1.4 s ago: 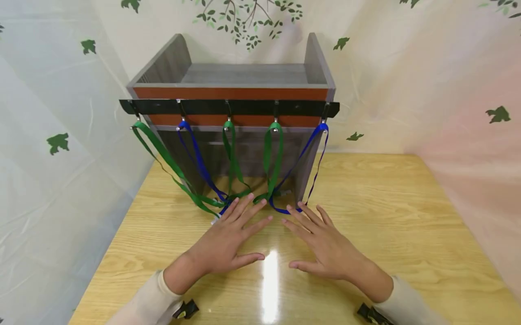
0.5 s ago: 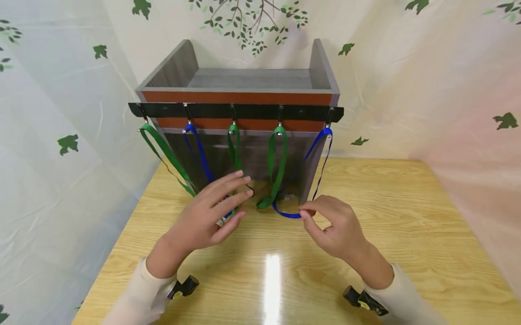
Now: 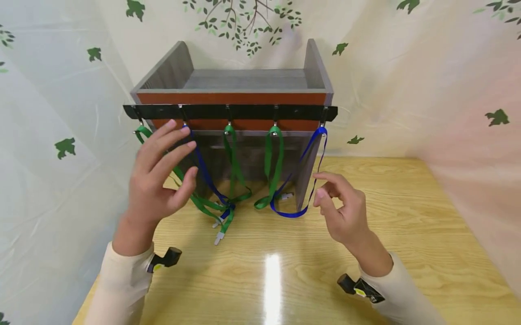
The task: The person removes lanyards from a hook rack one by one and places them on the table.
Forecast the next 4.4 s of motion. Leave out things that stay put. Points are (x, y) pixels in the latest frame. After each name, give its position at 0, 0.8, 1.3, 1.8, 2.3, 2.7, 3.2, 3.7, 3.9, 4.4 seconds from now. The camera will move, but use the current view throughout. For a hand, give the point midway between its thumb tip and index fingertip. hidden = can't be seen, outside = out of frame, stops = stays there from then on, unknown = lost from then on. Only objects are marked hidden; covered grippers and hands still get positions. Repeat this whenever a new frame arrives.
blue lanyard: (301, 162) (301, 162) (301, 162) (301, 160) (301, 159) (297, 164) (306, 164) (327, 157) (335, 156) (358, 146)
left hand: (197, 157) (151, 100) (164, 97) (174, 97) (172, 102) (172, 94) (149, 82) (150, 86) stops
right hand: (317, 183) (328, 156) (325, 153) (313, 151) (302, 157) (300, 165) (311, 163) (330, 154) (341, 152) (366, 140)

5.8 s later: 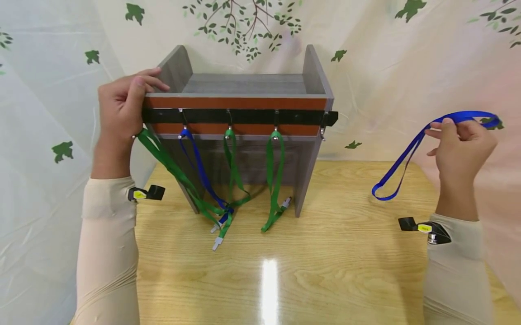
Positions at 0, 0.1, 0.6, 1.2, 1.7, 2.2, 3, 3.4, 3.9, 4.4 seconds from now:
blue lanyard: (419, 138) (421, 137) (422, 131) (400, 156) hidden hidden (410, 171) stops
right hand: (442, 119) (443, 118) (449, 114) (412, 151) unknown

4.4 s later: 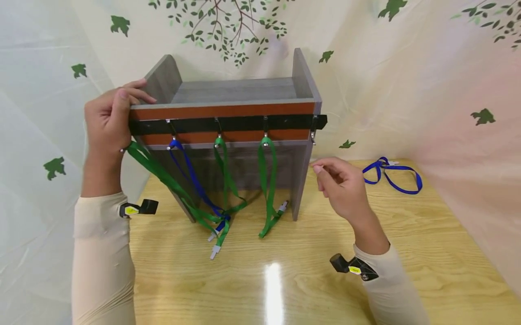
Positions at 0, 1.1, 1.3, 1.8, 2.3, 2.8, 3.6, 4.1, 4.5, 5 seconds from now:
green lanyard: (269, 186) (277, 179) (279, 181) (292, 199) (320, 194) (330, 186) (344, 160) (346, 157) (351, 154) (355, 152)
right hand: (314, 169) (273, 184) (275, 185) (285, 186) (315, 181) (342, 158) (363, 142) (366, 137) stops

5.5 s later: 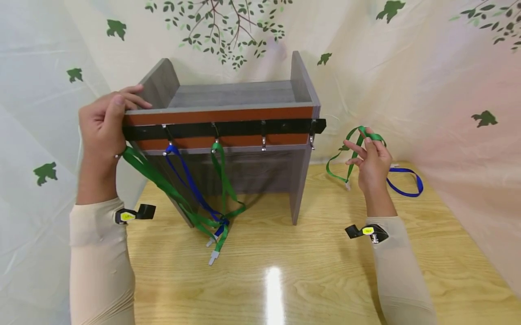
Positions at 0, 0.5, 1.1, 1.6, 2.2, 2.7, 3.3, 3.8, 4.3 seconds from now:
green lanyard: (354, 152) (349, 151) (334, 173) (328, 177) (324, 175) stops
right hand: (365, 135) (364, 135) (340, 162) (334, 173) (340, 165) (336, 157) (332, 156) (323, 163) (321, 174)

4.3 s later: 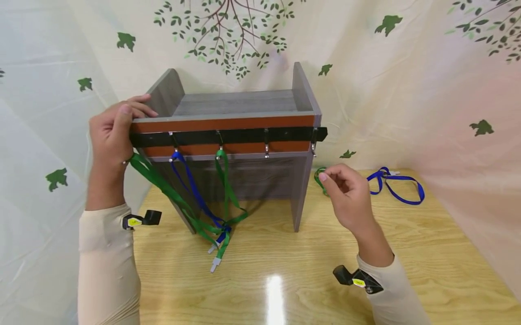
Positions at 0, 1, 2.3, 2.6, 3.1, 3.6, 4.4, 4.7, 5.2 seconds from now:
green lanyard: (227, 190) (227, 190) (227, 190) (227, 190) (227, 190) (227, 180) (246, 193) (252, 196) (266, 191)
right hand: (323, 180) (294, 197) (253, 205) (241, 198) (228, 206) (226, 193) (246, 185) (257, 184) (256, 183)

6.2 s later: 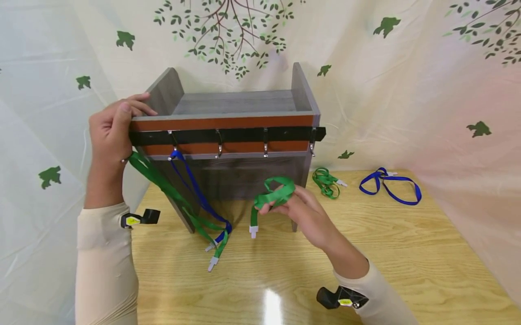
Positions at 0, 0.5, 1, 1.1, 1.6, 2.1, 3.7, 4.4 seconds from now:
green lanyard: (271, 196) (296, 194) (310, 194) (316, 193) (345, 185) (370, 175) (406, 187) (410, 214)
right hand: (273, 196) (303, 198) (326, 197) (333, 195) (367, 176) (392, 167) (431, 179) (418, 213)

